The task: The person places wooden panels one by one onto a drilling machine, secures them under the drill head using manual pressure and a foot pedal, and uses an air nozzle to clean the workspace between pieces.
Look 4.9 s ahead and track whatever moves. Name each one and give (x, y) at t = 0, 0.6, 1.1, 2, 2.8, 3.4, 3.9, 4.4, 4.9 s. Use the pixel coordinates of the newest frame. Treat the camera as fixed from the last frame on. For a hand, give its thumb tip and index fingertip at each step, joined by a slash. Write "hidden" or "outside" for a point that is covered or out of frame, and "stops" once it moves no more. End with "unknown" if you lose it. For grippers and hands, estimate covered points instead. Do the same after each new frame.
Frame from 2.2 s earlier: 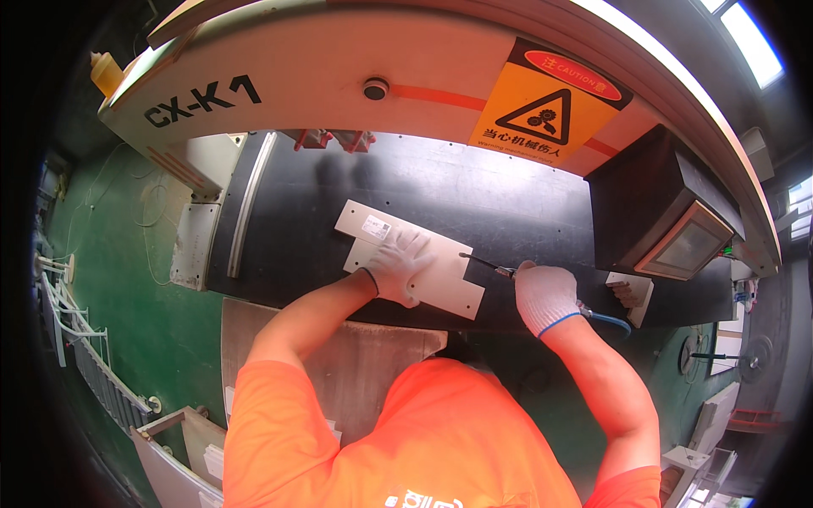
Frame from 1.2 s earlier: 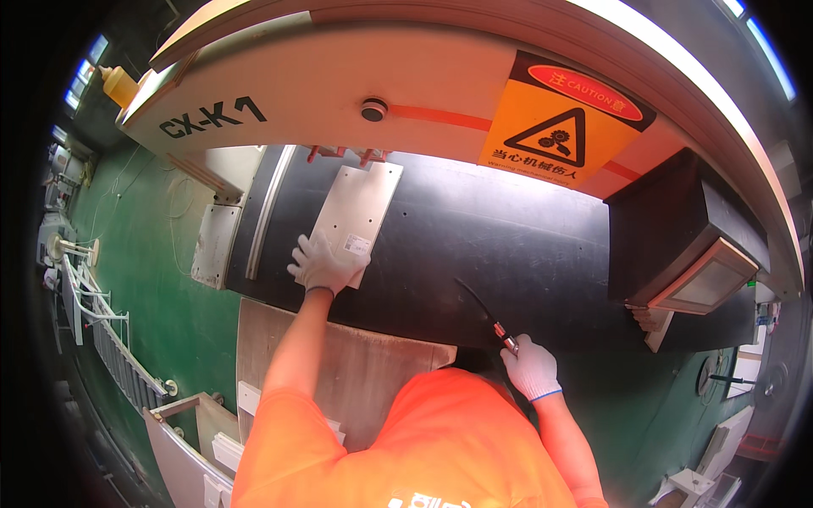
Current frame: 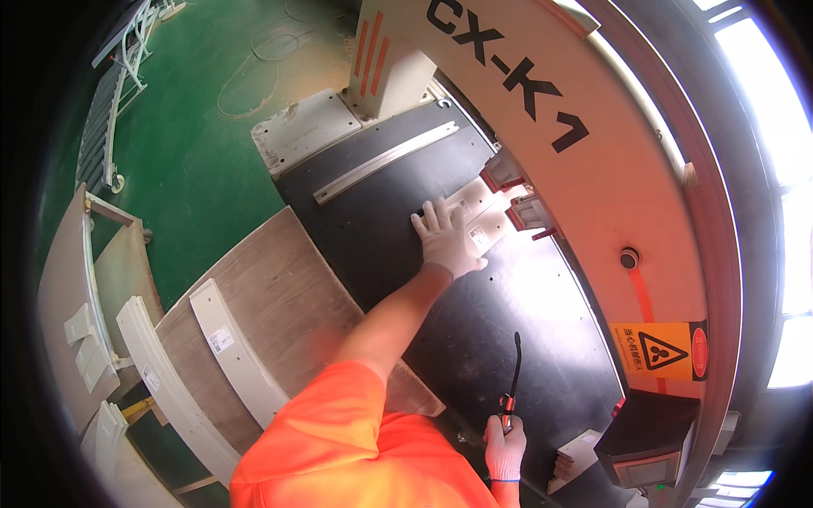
air blow gun with long black nozzle: (508, 403) (552, 383) (556, 357) (452, 454) (438, 441) stops
pair of short pale drilled wooden panels: (473, 220) (471, 218) (472, 217) (457, 218) stops
left hand: (474, 252)/(455, 210) (470, 257)/(456, 208) (466, 256)/(454, 208) (438, 265)/(441, 208) (431, 253)/(435, 200) unknown
right hand: (494, 419)/(495, 422) (534, 397)/(529, 392) (545, 364)/(518, 366) (440, 460)/(437, 466) (430, 449)/(430, 451) stops

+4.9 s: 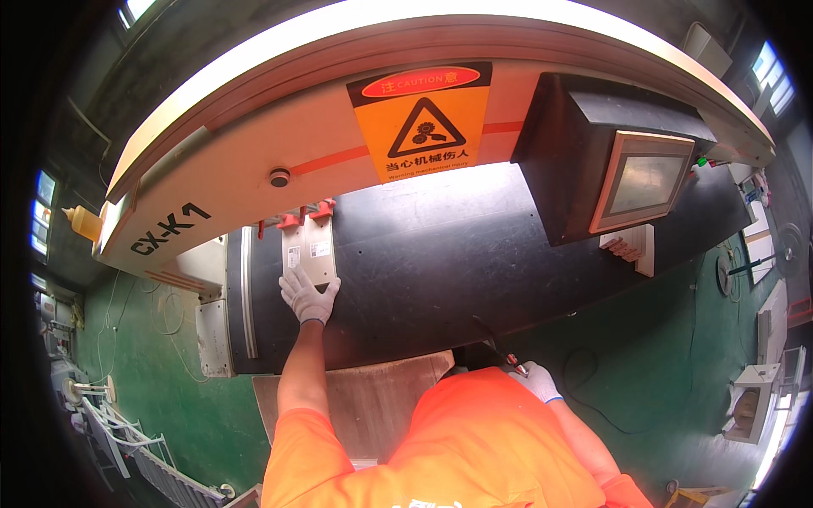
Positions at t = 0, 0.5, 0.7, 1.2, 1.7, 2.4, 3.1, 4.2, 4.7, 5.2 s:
air blow gun with long black nozzle: (512, 359) (511, 360) (511, 360) (506, 364) (525, 356) (525, 355) (473, 282) (395, 261) (403, 269) (368, 270)
pair of short pale drilled wooden panels: (309, 250) (308, 250) (307, 251) (307, 247) (308, 248) (310, 249) (346, 299) (317, 252) stops
left hand: (335, 283)/(295, 265) (335, 284)/(294, 265) (336, 283)/(293, 265) (337, 265)/(288, 258) (338, 264)/(288, 258) (337, 261)/(288, 256) (328, 280)/(336, 263) (327, 287)/(320, 266) stops
right hand: (511, 375)/(521, 373) (511, 375)/(520, 374) (511, 376)/(520, 374) (504, 374)/(517, 372) (519, 369)/(532, 369) (521, 370)/(533, 372) (477, 297)/(491, 294) (401, 279)/(409, 277) (398, 285)/(407, 295) (361, 293)/(364, 305)

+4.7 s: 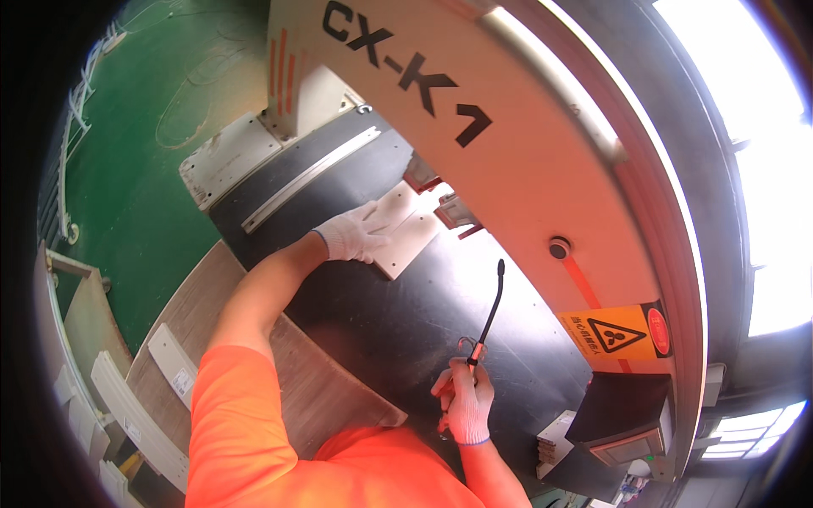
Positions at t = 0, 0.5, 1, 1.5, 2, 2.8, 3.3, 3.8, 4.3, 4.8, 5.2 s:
air blow gun with long black nozzle: (475, 354) (491, 354) (424, 447) (415, 473) (418, 458) (421, 458) (420, 459) (422, 460) (412, 462) (411, 465) (404, 468)
pair of short pale drilled wooden panels: (399, 229) (396, 226) (392, 222) (389, 215) (386, 214) (387, 214) (389, 215) (390, 216) stops
left hand: (368, 263)/(387, 240) (365, 260)/(382, 239) (365, 255)/(382, 235) (353, 242)/(355, 218) (351, 239)/(353, 214) (352, 240)/(352, 215) (356, 247)/(354, 222) (358, 249)/(357, 224) (359, 251)/(358, 224) (376, 253)/(358, 225) (395, 262)/(364, 200)
right hand: (461, 361)/(451, 369) (469, 364)/(452, 366) (422, 458)/(431, 459) (411, 472)/(406, 475) (410, 463)/(408, 466) (412, 461)/(411, 464) (409, 461)/(410, 466) (411, 462)/(412, 467) (404, 466)/(407, 471) (402, 470)/(405, 476) (396, 467)/(400, 470)

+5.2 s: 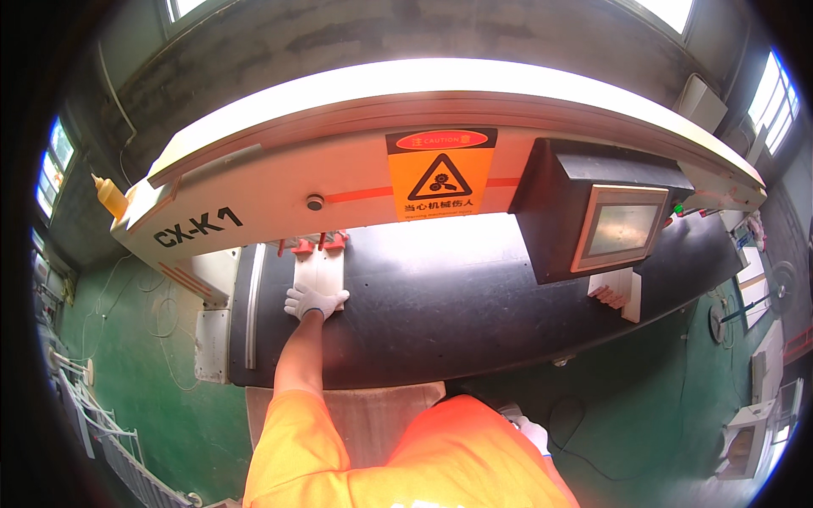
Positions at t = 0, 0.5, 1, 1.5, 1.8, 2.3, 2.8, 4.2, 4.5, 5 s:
air blow gun with long black nozzle: (514, 420) (526, 415) (525, 419) (562, 416) (573, 386) (571, 352) (532, 352) (479, 348) (475, 343) (460, 310)
pair of short pale drilled wooden panels: (319, 276) (319, 275) (320, 275) (321, 274) (354, 272) (536, 298) stops
pair of short pale drilled wooden panels: hidden hidden hidden hidden (311, 489) (311, 489) (308, 479) (332, 316) (308, 289) (309, 278)
left hand: (345, 296)/(293, 285) (345, 296)/(294, 285) (343, 296)/(294, 284) (344, 299)/(297, 284) (376, 304)/(327, 290) (530, 328)/(481, 319) (341, 461)/(309, 482) (378, 344)/(332, 335) (352, 299)/(311, 289) (353, 284)/(310, 274)
right hand: (504, 426)/(516, 425) (518, 425)/(530, 425) (516, 424)/(528, 426) (554, 430)/(562, 431) (568, 399)/(576, 403) (572, 367)/(579, 366) (535, 367)/(541, 358) (482, 362)/(493, 359) (479, 358)/(488, 357) (459, 330)/(463, 331)

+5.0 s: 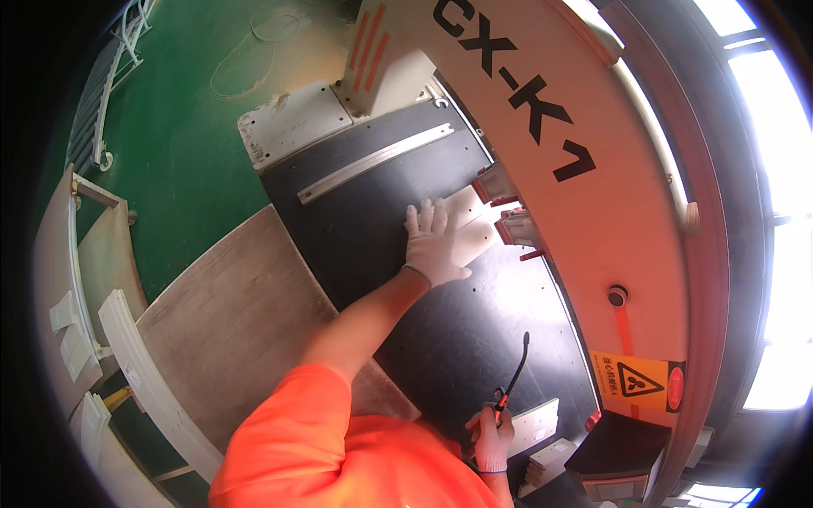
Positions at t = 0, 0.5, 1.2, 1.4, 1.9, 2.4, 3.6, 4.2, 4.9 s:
air blow gun with long black nozzle: (502, 400) (543, 396) (476, 418) (473, 441) (471, 432) (473, 398) (471, 388) (469, 391) (476, 428)
left hand: (462, 267)/(450, 212) (446, 273)/(445, 225) (446, 274)/(444, 225) (446, 272)/(443, 223) (391, 304)/(382, 275) (349, 378)/(332, 357) (343, 378)/(325, 357) (339, 379)/(320, 358) (416, 304)/(390, 256)
right hand: (485, 411)/(482, 410) (522, 406)/(510, 399) (472, 435)/(470, 438) (462, 455)/(465, 458) (466, 447)/(470, 444) (467, 405)/(469, 414) (464, 396)/(464, 405) (460, 401)/(461, 409) (463, 431)/(460, 439)

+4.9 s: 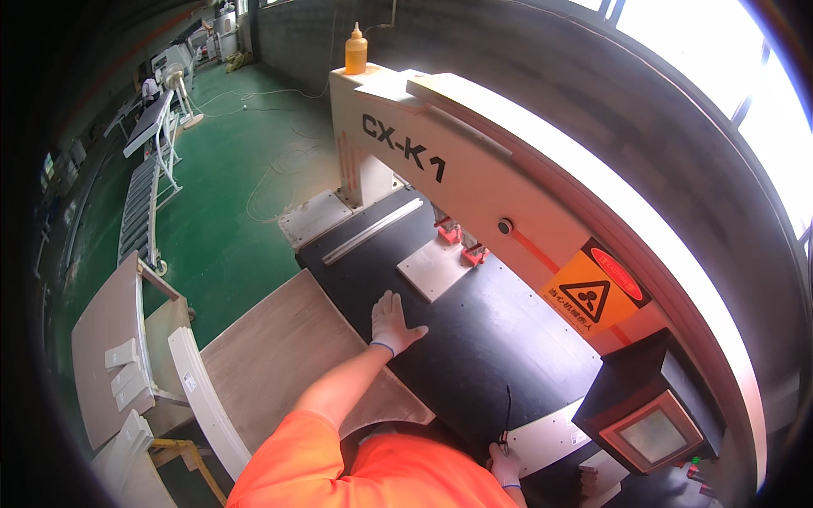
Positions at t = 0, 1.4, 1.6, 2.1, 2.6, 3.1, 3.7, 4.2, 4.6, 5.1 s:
air blow gun with long black nozzle: (504, 439) (484, 456) (487, 460) (478, 456) (493, 426) (458, 402) (469, 341) (466, 338) (494, 330) (484, 361)
pair of short pale drilled wooden panels: (437, 265) (439, 263) (438, 263) (438, 262) (442, 319) (423, 311) (436, 269) stops
left hand: (421, 328)/(394, 294) (443, 293)/(419, 260) (442, 295)/(422, 261) (440, 294)/(420, 260) (411, 296)/(439, 284) (393, 381)/(408, 348) (420, 300)/(437, 282) (416, 294)/(431, 273) (426, 310)/(426, 287) (426, 306)/(427, 285)
right hand: (491, 444)/(491, 454) (472, 460)/(477, 472) (472, 465)/(475, 476) (464, 461)/(468, 473) (480, 433)/(485, 444) (449, 415)/(462, 420) (458, 353)/(462, 359) (457, 346)/(458, 357) (474, 337)/(470, 340) (469, 368)/(469, 379)

